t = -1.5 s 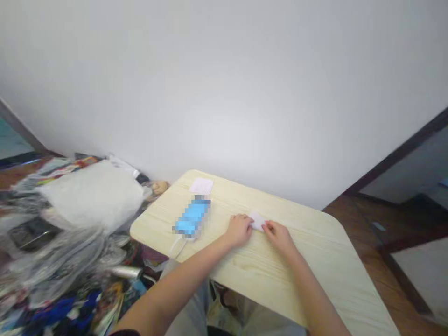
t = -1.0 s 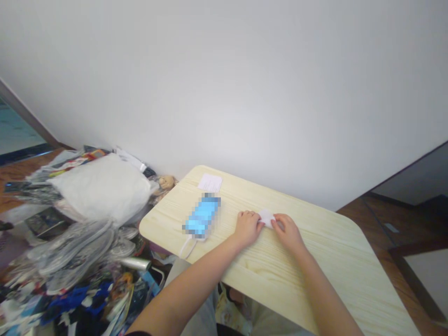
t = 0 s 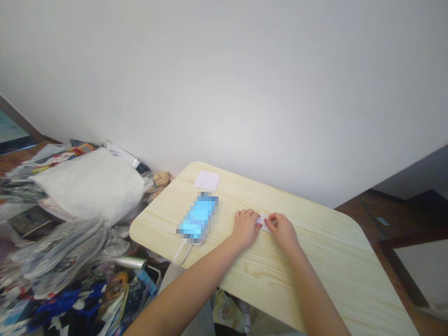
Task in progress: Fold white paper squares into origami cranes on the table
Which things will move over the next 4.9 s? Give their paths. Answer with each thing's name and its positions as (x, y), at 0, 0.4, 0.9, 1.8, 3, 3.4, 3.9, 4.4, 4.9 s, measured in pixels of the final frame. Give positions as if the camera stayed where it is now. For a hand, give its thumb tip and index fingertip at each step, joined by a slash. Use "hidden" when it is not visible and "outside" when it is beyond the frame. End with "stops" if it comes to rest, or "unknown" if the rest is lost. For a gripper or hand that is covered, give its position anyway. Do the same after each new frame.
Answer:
folded white paper: (263, 223) (265, 223) (265, 223) (269, 224) (269, 217) stops
left hand: (262, 225)/(259, 219) (260, 223)/(259, 216) (259, 220)/(261, 218) (259, 214)/(256, 214) (257, 211)/(256, 211) (259, 213)/(259, 212) (258, 212)/(257, 213) (262, 215)/(257, 210) (260, 214)/(258, 214)
right hand: (267, 220)/(269, 220) (270, 219)/(268, 216) (270, 219)/(270, 210) (271, 218)/(272, 219) (276, 216)/(275, 213) stops

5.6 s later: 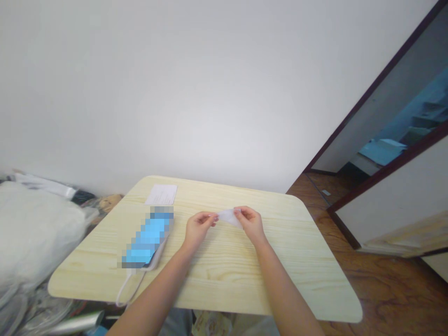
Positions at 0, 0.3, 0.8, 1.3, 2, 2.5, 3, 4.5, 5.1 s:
folded white paper: (227, 217) (227, 216) (228, 217) (226, 220) (225, 209) (225, 209) (221, 216) (220, 216) (217, 217)
left hand: (217, 216)/(217, 217) (217, 216)/(216, 217) (217, 216)/(216, 217) (221, 221)/(220, 214) (217, 215)/(216, 216) (218, 215)/(216, 216) (218, 217)/(218, 215) (219, 217)/(220, 217) (222, 223)/(217, 229)
right hand: (235, 212)/(234, 211) (235, 212)/(234, 211) (235, 212)/(233, 211) (233, 214)/(232, 213) (230, 211)/(230, 218) (233, 210)/(234, 215) (229, 214)/(230, 219) (227, 215)/(229, 222) (224, 219)/(225, 223)

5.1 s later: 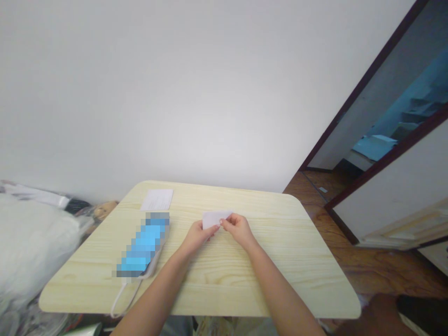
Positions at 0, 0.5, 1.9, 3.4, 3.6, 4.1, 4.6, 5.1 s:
folded white paper: (214, 219) (220, 215) (224, 209) (224, 224) (225, 226) (226, 226) (226, 226) (218, 216)
left hand: (219, 226)/(214, 232) (220, 227)/(215, 234) (208, 215)/(208, 217) (207, 216)/(207, 215) (209, 215)/(207, 216) (215, 220)/(211, 221) (214, 220)/(211, 221) (206, 214)/(203, 215)
right hand: (221, 222)/(222, 225) (227, 215)/(232, 223) (230, 213)/(231, 208) (227, 216)/(227, 216) (227, 216)/(227, 217) (220, 231)/(222, 219) (221, 235)/(220, 226) (226, 229)/(227, 219)

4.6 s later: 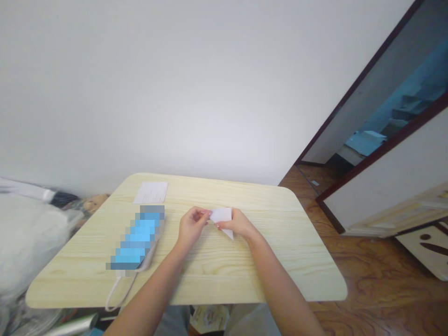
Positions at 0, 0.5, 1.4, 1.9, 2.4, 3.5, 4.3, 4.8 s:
folded white paper: (223, 218) (215, 209) (220, 215) (219, 221) (217, 222) (221, 216) stops
left hand: (210, 213)/(207, 213) (202, 207)/(199, 208) (215, 215)/(213, 213) (217, 218)/(214, 219) (215, 216)/(217, 218) (214, 216)/(213, 216) stops
right hand: (217, 227)/(216, 218) (222, 221)/(223, 212) (222, 211)/(224, 211) (222, 214)/(222, 211) (225, 217)/(217, 217) (227, 210)/(226, 211) stops

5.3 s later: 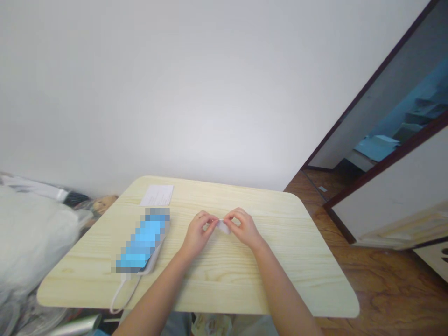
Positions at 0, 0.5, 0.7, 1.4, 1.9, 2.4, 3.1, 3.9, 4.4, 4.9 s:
folded white paper: (223, 227) (224, 227) (223, 226) (220, 227) (217, 227) (218, 219) (216, 225) (212, 220) (214, 222) (219, 219)
left hand: (218, 221)/(219, 223) (219, 223)/(219, 225) (217, 221)/(217, 223) (217, 221)/(217, 220) (214, 219)/(213, 223) (213, 216)/(217, 211) (216, 218)/(220, 219) (208, 210)/(213, 212) (212, 212)/(216, 214) (215, 216)/(218, 214)
right hand: (225, 221)/(225, 222) (227, 220)/(225, 221) (225, 221)/(224, 222) (224, 224)/(224, 228) (227, 225)/(228, 231) (229, 219)/(231, 226) (226, 219)/(226, 227) (220, 223)/(219, 213) stops

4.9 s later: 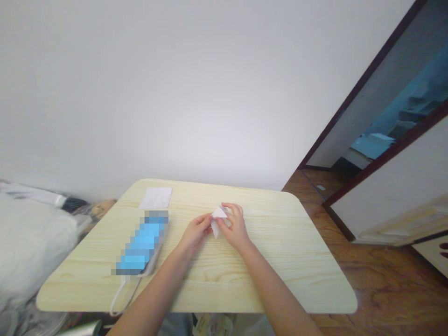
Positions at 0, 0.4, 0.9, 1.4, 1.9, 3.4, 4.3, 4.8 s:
folded white paper: (218, 219) (219, 220) (218, 220) (218, 223) (217, 223) (220, 221) (222, 235) (219, 225)
left hand: (213, 217)/(216, 214) (214, 217)/(217, 217) (213, 217)/(216, 216) (215, 218)/(217, 217) (215, 218)/(217, 218) (217, 220)/(216, 226) (222, 227)/(219, 233) (214, 217)/(215, 219)
right hand: (218, 219)/(217, 216) (220, 215)/(227, 210) (223, 216)/(227, 209) (224, 214)/(223, 212) (224, 215)/(222, 214) (220, 224)/(221, 210) (223, 220)/(223, 225) (225, 219)/(226, 212)

